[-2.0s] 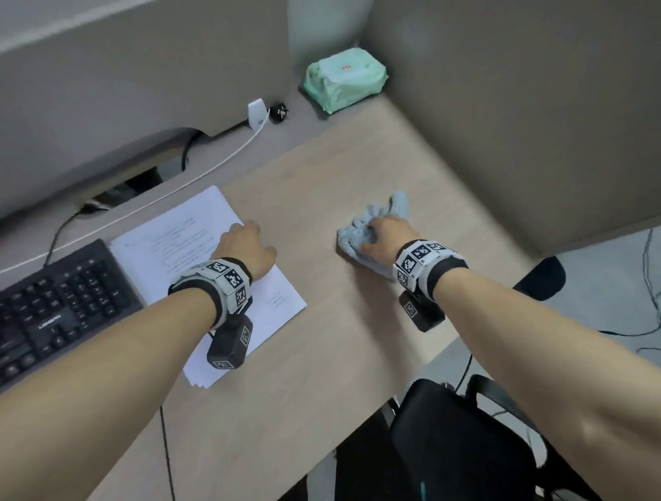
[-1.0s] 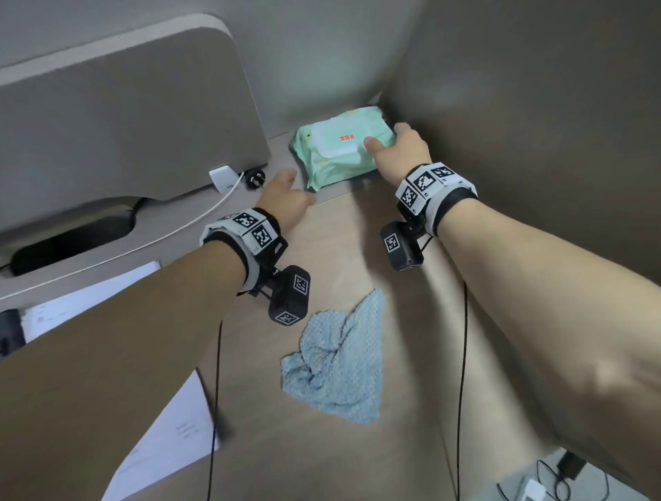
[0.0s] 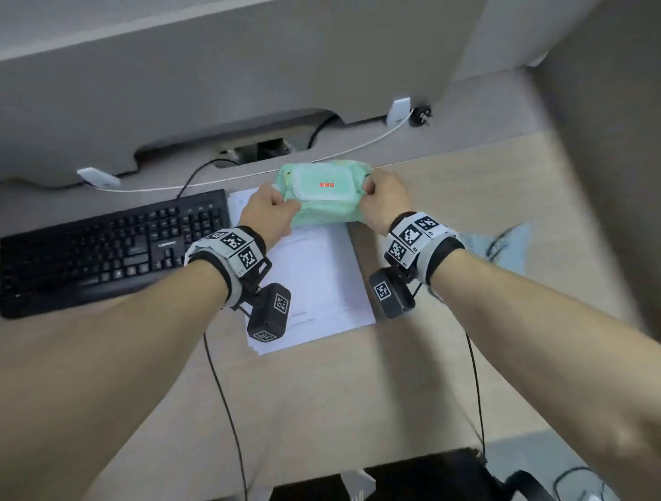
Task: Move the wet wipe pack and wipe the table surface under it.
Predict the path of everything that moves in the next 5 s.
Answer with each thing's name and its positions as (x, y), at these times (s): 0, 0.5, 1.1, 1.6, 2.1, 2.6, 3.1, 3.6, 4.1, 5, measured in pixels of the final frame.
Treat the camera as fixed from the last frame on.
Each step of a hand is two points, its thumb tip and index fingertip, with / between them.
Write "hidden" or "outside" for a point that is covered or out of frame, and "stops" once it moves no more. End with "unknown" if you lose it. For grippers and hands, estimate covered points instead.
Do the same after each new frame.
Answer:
light blue cloth: (496, 251) (496, 251) (485, 244) (528, 119) (519, 96) (523, 100) (539, 112) (530, 143) (501, 213) (465, 261)
green wet wipe pack: (324, 192) (297, 224) (287, 212) stops
left hand: (299, 200)/(285, 205) (272, 227)/(255, 229) (400, 212)/(387, 191) (395, 171)/(377, 156) (392, 175)/(375, 165) (390, 177)/(376, 168) (388, 177)/(375, 167) (386, 180)/(375, 167) (388, 211)/(383, 196) (391, 191)/(391, 185)
right hand: (374, 201)/(366, 195) (358, 221)/(356, 221) (462, 264)/(469, 246) (504, 148)/(507, 136) (493, 124)/(499, 110) (499, 125)/(500, 112) (516, 135)/(520, 119) (497, 173)/(502, 149) (470, 245)/(477, 216) (429, 266)/(447, 264)

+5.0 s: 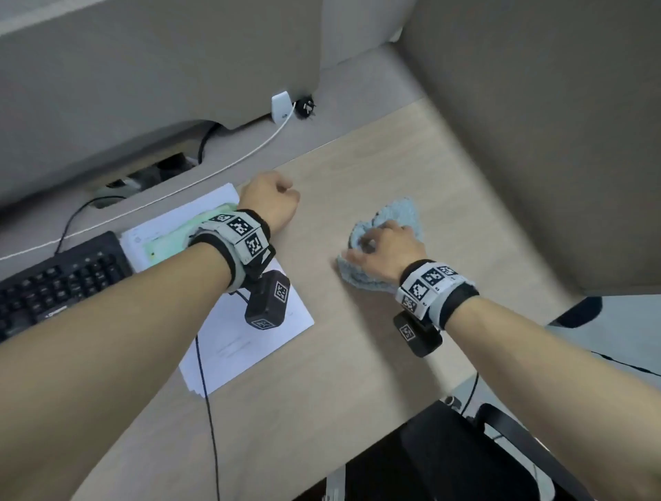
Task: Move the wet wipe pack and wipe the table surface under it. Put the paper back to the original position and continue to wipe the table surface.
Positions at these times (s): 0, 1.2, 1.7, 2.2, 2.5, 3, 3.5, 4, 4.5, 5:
green wet wipe pack: (181, 238) (347, 143) (380, 72) stops
stack of printed white paper: (222, 297) (222, 297) (222, 297) (222, 297) (222, 297) (216, 287) (216, 286) (211, 250) (182, 213) (191, 206)
left hand: (290, 191)/(291, 184) (338, 136)/(331, 147) (381, 94)/(367, 80) (300, 147)/(291, 146) (194, 253)/(176, 268) (173, 311)/(166, 327) (174, 308)/(172, 319) (161, 316)/(165, 297) (131, 269)/(134, 253) (147, 262)/(147, 253)
right hand: (348, 254)/(366, 246) (364, 131)/(369, 142) (411, 71)/(408, 55) (395, 112)/(396, 99) (330, 200)/(336, 193) (266, 266)/(276, 268) (276, 270)/(276, 271) (266, 247)/(259, 236) (252, 204)/(237, 192) (259, 200)/(245, 193)

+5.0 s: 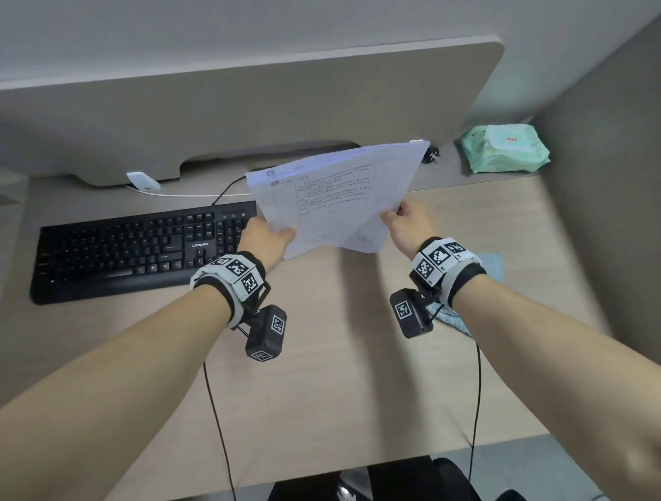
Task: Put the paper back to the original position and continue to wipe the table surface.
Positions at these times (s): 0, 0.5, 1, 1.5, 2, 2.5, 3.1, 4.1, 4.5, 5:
light blue cloth: (479, 284) (479, 284) (544, 288) (506, 252) (486, 242) (479, 243) (475, 239) (473, 241) (468, 221) (438, 182)
stack of printed white paper: (337, 199) (371, 186) (525, 240) (518, 251) (516, 254) (534, 255) stops
left hand: (290, 229)/(288, 223) (328, 222)/(326, 222) (476, 288)/(471, 263) (414, 259)/(420, 251) (401, 252)/(405, 241) (402, 252)/(406, 241) (405, 252)/(407, 240) (410, 277)/(409, 243) (399, 238)/(393, 222) (309, 256)/(298, 231)
right hand: (385, 212)/(376, 203) (428, 209)/(430, 217) (595, 259)/(584, 259) (584, 256)/(581, 259) (554, 241)/(568, 228) (493, 261)/(509, 244) (495, 262)/(497, 244) (481, 251)/(491, 237) (432, 264)/(429, 229) (411, 230)/(409, 192)

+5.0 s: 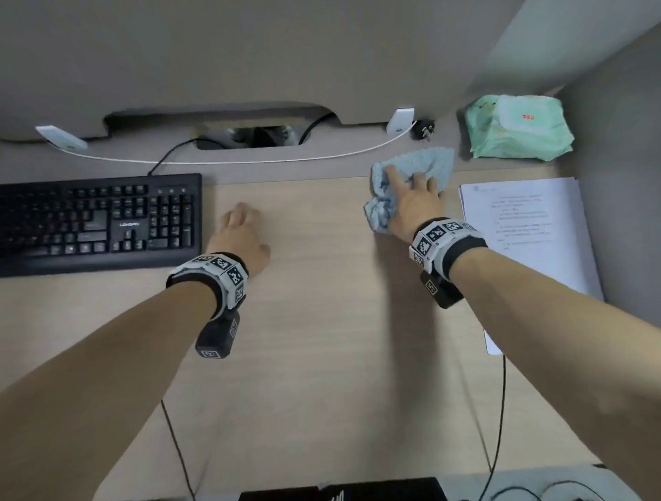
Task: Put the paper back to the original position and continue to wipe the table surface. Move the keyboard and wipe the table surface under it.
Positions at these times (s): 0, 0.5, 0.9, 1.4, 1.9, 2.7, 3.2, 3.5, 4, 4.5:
light blue cloth: (406, 184) (407, 182) (358, 219) (239, 266) (238, 241) (412, 237) (367, 204) (272, 273) (80, 323) (84, 311)
left hand: (262, 246)/(254, 213) (256, 246)/(257, 214) (243, 254)/(255, 211) (155, 306)/(172, 294) (141, 312)/(131, 286) (260, 282)/(259, 247) (259, 283)/(262, 243) (210, 259)/(216, 246) outside outside
right hand: (387, 224)/(391, 176) (374, 222)/(397, 178) (348, 260)/(356, 213) (240, 314)/(231, 268) (241, 280)/(229, 235) (387, 265)/(410, 230) (345, 245)/(363, 199) (260, 280)/(271, 247) (35, 316)/(94, 288) (140, 211)/(188, 211)

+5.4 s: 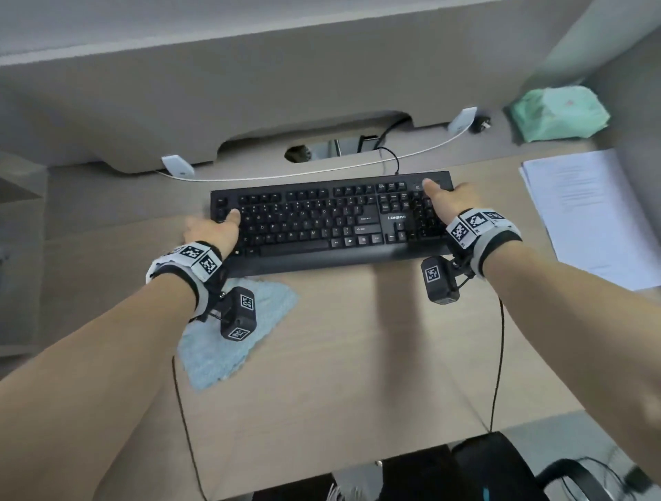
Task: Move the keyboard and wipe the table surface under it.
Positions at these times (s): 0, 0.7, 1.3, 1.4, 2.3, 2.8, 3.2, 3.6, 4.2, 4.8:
light blue cloth: (229, 333) (229, 333) (229, 333) (229, 333) (229, 312) (312, 229) (349, 198) (349, 184) (356, 182) (261, 204)
black keyboard: (334, 222) (484, 204) (493, 210) (502, 208) (451, 201) stops
left hand: (232, 211)/(201, 230) (415, 191)/(388, 214) (390, 213)/(367, 218) (361, 221)/(342, 224) (156, 324)/(148, 311) (180, 296)/(165, 279) (184, 285)/(169, 280) (185, 282)/(168, 279) (187, 285)/(166, 277) (168, 303)/(156, 272)
right hand: (428, 181)/(449, 196) (591, 160)/(605, 180) (536, 180)/(551, 175) (493, 184)/(503, 177) (226, 355)/(218, 323) (295, 258)/(293, 222) (325, 220)/(333, 186) (318, 205)/(330, 173) (327, 200)/(341, 169) (252, 234)/(247, 202)

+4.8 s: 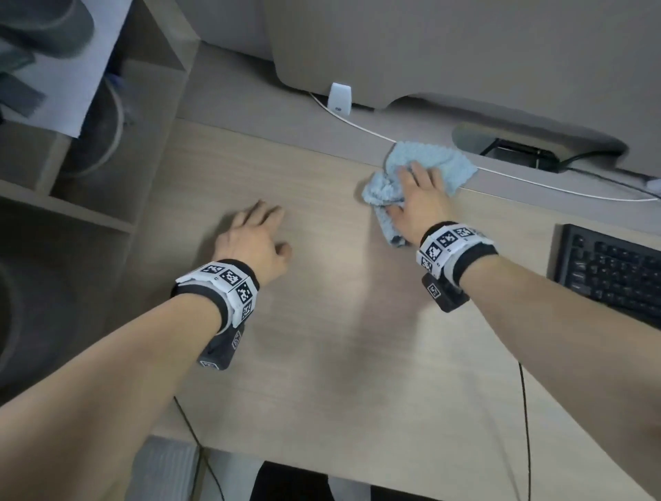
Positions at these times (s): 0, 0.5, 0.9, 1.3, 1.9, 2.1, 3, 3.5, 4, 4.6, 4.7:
light blue cloth: (415, 181) (331, 187) (270, 188) (215, 160) (222, 131) (243, 119) (320, 154) (323, 171) (203, 218) (219, 205) (202, 222)
left hand: (284, 244)/(280, 206) (190, 235)/(175, 202) (180, 230)/(178, 199) (179, 230)/(182, 208) (181, 236)/(184, 207) (182, 237)/(183, 208) (182, 237)/(182, 207) (178, 243)/(176, 203) (135, 299)/(130, 265) (114, 336)/(114, 306) (114, 353)/(113, 325)
right hand: (390, 208)/(399, 171) (318, 224)/(314, 182) (268, 228)/(257, 181) (217, 199)/(203, 153) (218, 174)/(202, 129) (223, 158)/(227, 113) (292, 184)/(303, 141) (302, 199)/(305, 159) (208, 262)/(186, 224) (211, 246)/(194, 208) (192, 262)/(173, 221)

